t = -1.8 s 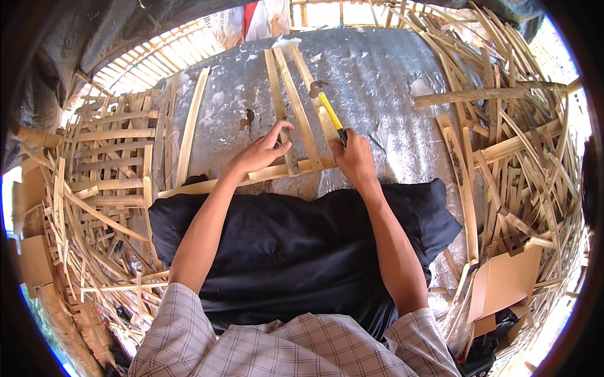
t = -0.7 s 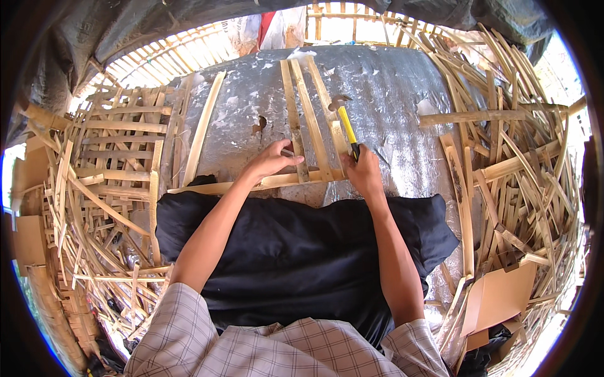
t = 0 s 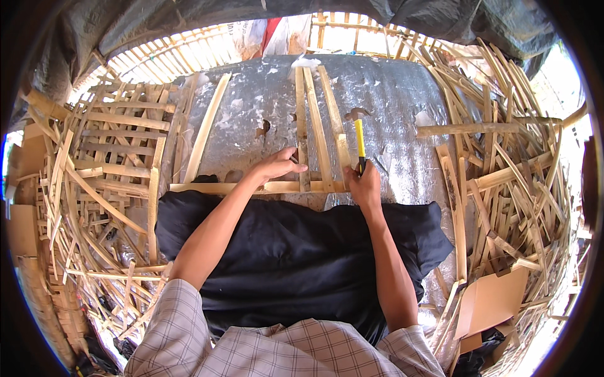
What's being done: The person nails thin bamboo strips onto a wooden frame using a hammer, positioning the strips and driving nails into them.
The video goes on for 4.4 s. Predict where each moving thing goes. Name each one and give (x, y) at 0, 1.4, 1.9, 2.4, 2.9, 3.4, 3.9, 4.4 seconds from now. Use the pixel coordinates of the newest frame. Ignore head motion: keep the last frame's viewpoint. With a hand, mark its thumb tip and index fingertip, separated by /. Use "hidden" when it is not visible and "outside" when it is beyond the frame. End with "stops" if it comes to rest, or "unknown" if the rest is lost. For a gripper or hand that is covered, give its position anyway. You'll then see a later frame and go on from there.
yellow-handled claw hammer: (360, 139) (365, 140) (365, 142) (370, 140) (357, 154) (362, 152) (338, 174) (345, 185)
left hand: (310, 170)/(293, 149) (309, 169)/(294, 152) (311, 170)/(292, 151) (315, 169)/(299, 154) (317, 168)/(310, 154) (318, 170)/(303, 150) (316, 174)/(304, 157) (310, 170)/(301, 156)
right hand: (347, 168)/(359, 171) (352, 168)/(365, 172) (351, 168)/(364, 175) (364, 166)/(377, 172) (357, 180)/(370, 186) (359, 180)/(370, 187) (351, 200)/(359, 205) (359, 217)/(369, 205)

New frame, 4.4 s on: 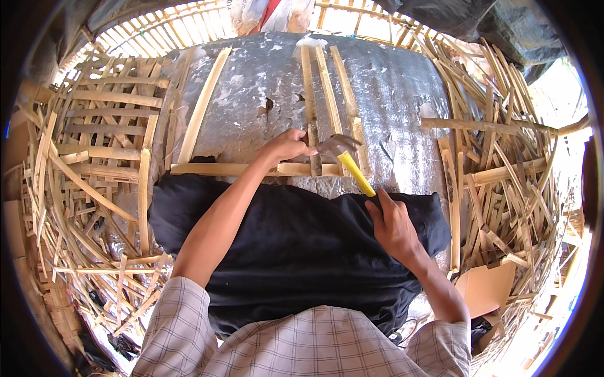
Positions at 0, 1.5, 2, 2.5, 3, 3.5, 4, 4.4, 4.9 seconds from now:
yellow-handled claw hammer: (355, 172) (346, 185) (345, 181) (354, 182) (337, 188) (348, 186) (338, 182) (344, 182) (343, 199)
right hand: (368, 204)/(378, 193) (356, 214)/(367, 209) (361, 214)/(373, 208) (363, 213)/(374, 207) (357, 219)/(369, 214) (356, 218)/(368, 211) (359, 213)/(370, 210) (357, 217)/(368, 213) (360, 219)/(371, 214)

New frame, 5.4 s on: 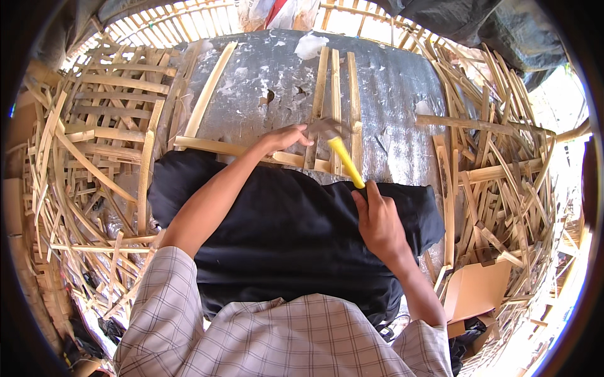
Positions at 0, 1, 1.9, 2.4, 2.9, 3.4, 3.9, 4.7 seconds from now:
yellow-handled claw hammer: (345, 160) (370, 137) (398, 111) (391, 110) (396, 111) (400, 109) (475, 136) (349, 141)
bamboo frame with three slats: (314, 132) (318, 129) (323, 98) (287, 33) (235, 7) (265, 92) (304, 113) (322, 128)
left hand: (312, 142)/(311, 132) (313, 134)/(303, 128) (299, 120)/(292, 110) (226, 61)/(244, 71) (198, 30)/(226, 31) (226, 100)/(243, 96) (309, 135)/(318, 133) (287, 111)/(265, 108)
right hand: (355, 201)/(365, 193) (374, 166)/(382, 174) (389, 124)/(384, 140) (385, 124)/(381, 140) (389, 124)/(383, 140) (396, 125)/(388, 140) (458, 147)/(448, 156) (356, 160)/(358, 178)

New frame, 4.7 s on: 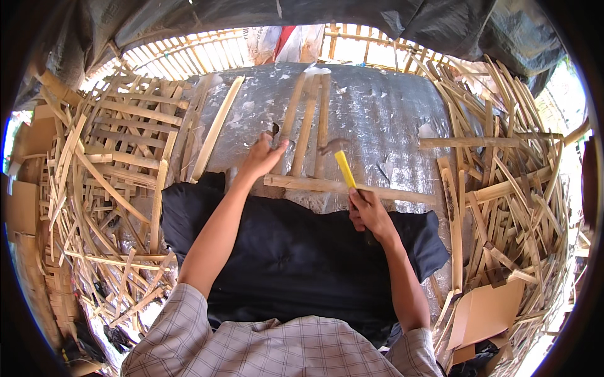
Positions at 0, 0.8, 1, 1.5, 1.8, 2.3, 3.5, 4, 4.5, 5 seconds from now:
yellow-handled claw hammer: (344, 170) (357, 193) (358, 196) (370, 184) (358, 202) (376, 190) (360, 203) (353, 216) (342, 205) (350, 212)
left hand: (287, 142)/(268, 140) (291, 153)/(276, 152) stops
right hand: (352, 188)/(355, 205) (360, 216)/(363, 233) (366, 217)/(369, 235) (371, 215)/(373, 233) (367, 224)/(369, 241) (366, 225)/(368, 235) (355, 232)/(366, 234) (355, 237)/(364, 236) (352, 235)/(361, 233) (352, 238)/(364, 238)

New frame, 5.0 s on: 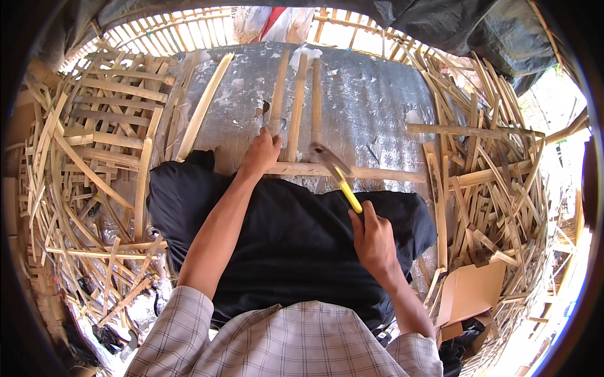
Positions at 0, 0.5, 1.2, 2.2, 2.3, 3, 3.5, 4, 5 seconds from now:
yellow-handled claw hammer: (346, 190) (332, 195) (357, 180) (368, 102) (378, 115) (407, 118) (423, 128) (432, 134) (424, 132)
bamboo frame with three slats: (314, 141) (316, 142) (316, 140) (311, 137) (317, 132) outside (323, 70) (322, 117) (329, 136)
left hand: (279, 137)/(266, 136) (281, 137)/(268, 137) (281, 136)/(271, 137) (279, 124)/(280, 133) (279, 114)/(283, 124) outside (352, 86)/(337, 87) (339, 127)/(325, 118) (288, 143)/(267, 151)
right hand: (349, 216)/(360, 216) (342, 215)/(351, 215) (352, 202)/(362, 199) (364, 131)/(369, 144) (371, 140)/(374, 152) (396, 138)/(397, 150) (409, 142)/(407, 154) (417, 146)/(411, 158) (409, 145)/(408, 158)

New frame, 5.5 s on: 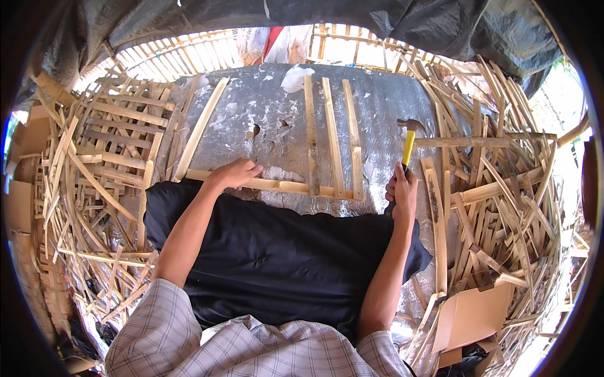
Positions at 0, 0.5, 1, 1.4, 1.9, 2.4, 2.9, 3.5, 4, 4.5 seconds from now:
yellow-handled claw hammer: (408, 149) (387, 153) (378, 162) stops
long pale bamboo strip: hidden hidden hidden hidden hidden (482, 204) (501, 200) (262, 103) (278, 139) (281, 155)
left hand: (264, 168)/(248, 180) (271, 159)/(263, 166) (280, 161)/(268, 170) (282, 160)/(269, 169) (282, 162)/(268, 168) (281, 158)/(268, 167) (277, 147)/(266, 154) (254, 123)/(271, 119) (278, 138)/(284, 136) (285, 151)/(286, 153)
right hand: (398, 162)/(398, 177) (384, 177)/(390, 177) (383, 186)/(386, 179) (417, 176)/(419, 170) (444, 204)/(452, 200) (482, 217)/(482, 215) (547, 273)/(550, 261) (305, 168)/(307, 163) (278, 198)/(285, 200) (359, 156)/(359, 142)

